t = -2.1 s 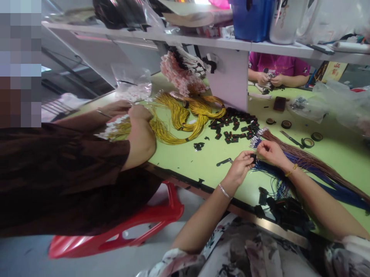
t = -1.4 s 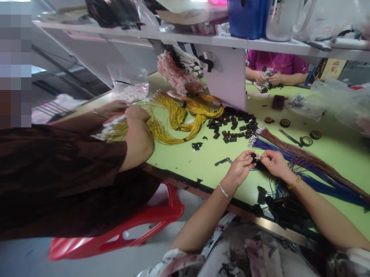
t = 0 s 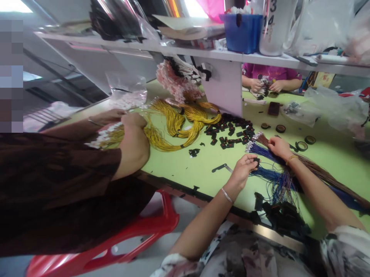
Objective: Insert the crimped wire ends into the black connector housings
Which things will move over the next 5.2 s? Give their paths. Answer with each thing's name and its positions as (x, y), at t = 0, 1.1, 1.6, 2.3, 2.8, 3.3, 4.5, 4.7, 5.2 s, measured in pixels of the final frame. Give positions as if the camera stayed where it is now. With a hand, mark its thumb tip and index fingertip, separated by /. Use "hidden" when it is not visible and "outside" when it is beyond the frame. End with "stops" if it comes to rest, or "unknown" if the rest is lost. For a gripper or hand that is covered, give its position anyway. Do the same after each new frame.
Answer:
brown crimped wire: (296, 159) (285, 172) (284, 181) (282, 183) hidden hidden hidden hidden hidden
left hand: (259, 162)/(257, 157) (255, 162)/(253, 157) (255, 162)/(254, 157) (257, 165)/(256, 160) (303, 244)/(309, 243) (229, 148)/(231, 145) (250, 162)/(253, 157) (251, 163)/(254, 158) (253, 164)/(253, 161)
right hand: (269, 144)/(270, 145) (261, 157)/(263, 159) (263, 163)/(265, 166) (261, 165)/(263, 169) (263, 161)/(264, 163) (262, 171)/(263, 172) (258, 168)/(259, 170) (257, 169)/(259, 171) (256, 169)/(257, 172)

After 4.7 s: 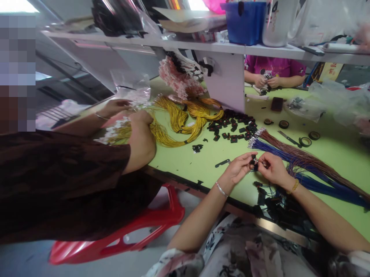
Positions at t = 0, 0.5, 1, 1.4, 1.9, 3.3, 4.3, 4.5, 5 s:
dark blue crimped wire: hidden hidden hidden (291, 158) (284, 171) hidden hidden hidden hidden
brown crimped wire: hidden hidden hidden hidden hidden (300, 155) (293, 151) (289, 163) (288, 179)
left hand: (253, 158)/(256, 154) (256, 160)/(256, 156) (255, 160)/(254, 156) (261, 158)/(260, 154) (256, 158)/(256, 154) (261, 159)/(258, 157) stops
right hand: (260, 164)/(261, 166) (258, 164)/(259, 167) (265, 149)/(265, 151) (268, 142)/(269, 145) (263, 157)/(264, 158) (271, 141)/(271, 142) (265, 132)/(265, 134) (265, 147)/(266, 149) (267, 163)/(269, 165)

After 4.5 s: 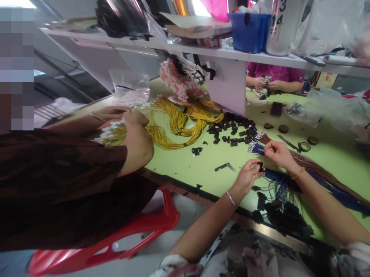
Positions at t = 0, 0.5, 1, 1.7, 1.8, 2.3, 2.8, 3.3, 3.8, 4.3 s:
black connector housing: hidden hidden hidden hidden hidden hidden hidden hidden (232, 150) (251, 160)
brown crimped wire: (289, 168) (288, 184) (287, 186) (286, 187) (285, 187) (287, 186) hidden hidden hidden hidden
left hand: (262, 165)/(260, 163) (260, 165)/(259, 162) (261, 166)/(259, 163) (260, 166)/(258, 163) (262, 167)/(259, 165) (264, 170)/(261, 167) (291, 214)/(301, 212) (238, 148)/(242, 145) (236, 152)/(237, 147) (250, 160)/(251, 156)
right hand: (265, 151)/(266, 153) (267, 167)/(269, 170) (267, 168)/(268, 171) (265, 169)/(265, 171) (265, 170)/(264, 171) (266, 167)/(268, 171) (264, 166)/(264, 163) (267, 163)/(268, 166) (269, 164)/(271, 167) (260, 164)/(260, 166)

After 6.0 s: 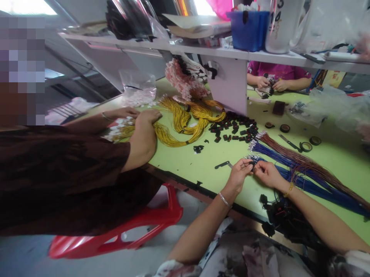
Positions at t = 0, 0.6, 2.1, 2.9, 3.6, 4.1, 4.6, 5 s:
dark blue crimped wire: hidden (287, 160) (281, 184) hidden hidden hidden hidden hidden
brown crimped wire: hidden hidden hidden (301, 159) (286, 173) (284, 183) stops
right hand: (255, 170)/(258, 174) (263, 143)/(263, 145) (260, 168)/(262, 172) (278, 141)/(278, 144) (262, 157)/(263, 160) (264, 167)/(265, 169) stops

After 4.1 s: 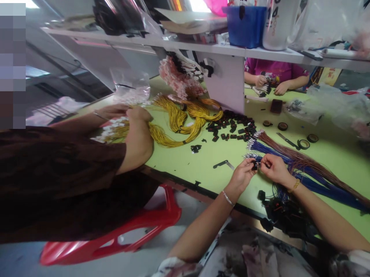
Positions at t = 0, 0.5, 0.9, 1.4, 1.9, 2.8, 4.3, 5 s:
left hand: (255, 164)/(254, 160) (257, 166)/(255, 162) (258, 167)/(255, 163) (297, 236)/(315, 241) (229, 139)/(231, 137) (247, 161)/(248, 155) (253, 166)/(251, 160) (254, 165)/(253, 160)
right hand: (263, 165)/(264, 167) (261, 166)/(263, 169) (262, 167)/(263, 170) (266, 162)/(267, 163) (266, 162)/(267, 164) (256, 165)/(254, 168) (257, 168)/(259, 173) (263, 149)/(263, 153)

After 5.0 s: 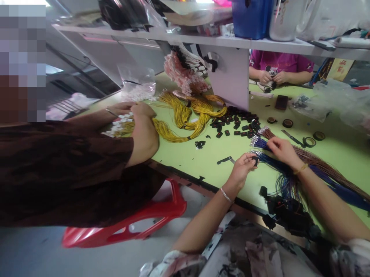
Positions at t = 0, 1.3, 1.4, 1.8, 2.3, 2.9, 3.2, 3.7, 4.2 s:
dark blue crimped wire: (291, 162) (285, 176) (284, 176) (284, 178) (282, 180) hidden hidden hidden hidden
brown crimped wire: hidden hidden hidden hidden hidden (301, 151) (296, 151) (288, 173) (285, 178)
right hand: (267, 146)/(266, 150) (264, 162)/(266, 165) (264, 162)/(266, 165) (263, 164)/(265, 166) (261, 165)/(263, 169) (278, 135)/(278, 137) (269, 132)/(270, 135) (266, 158)/(268, 161) (265, 162)/(267, 165)

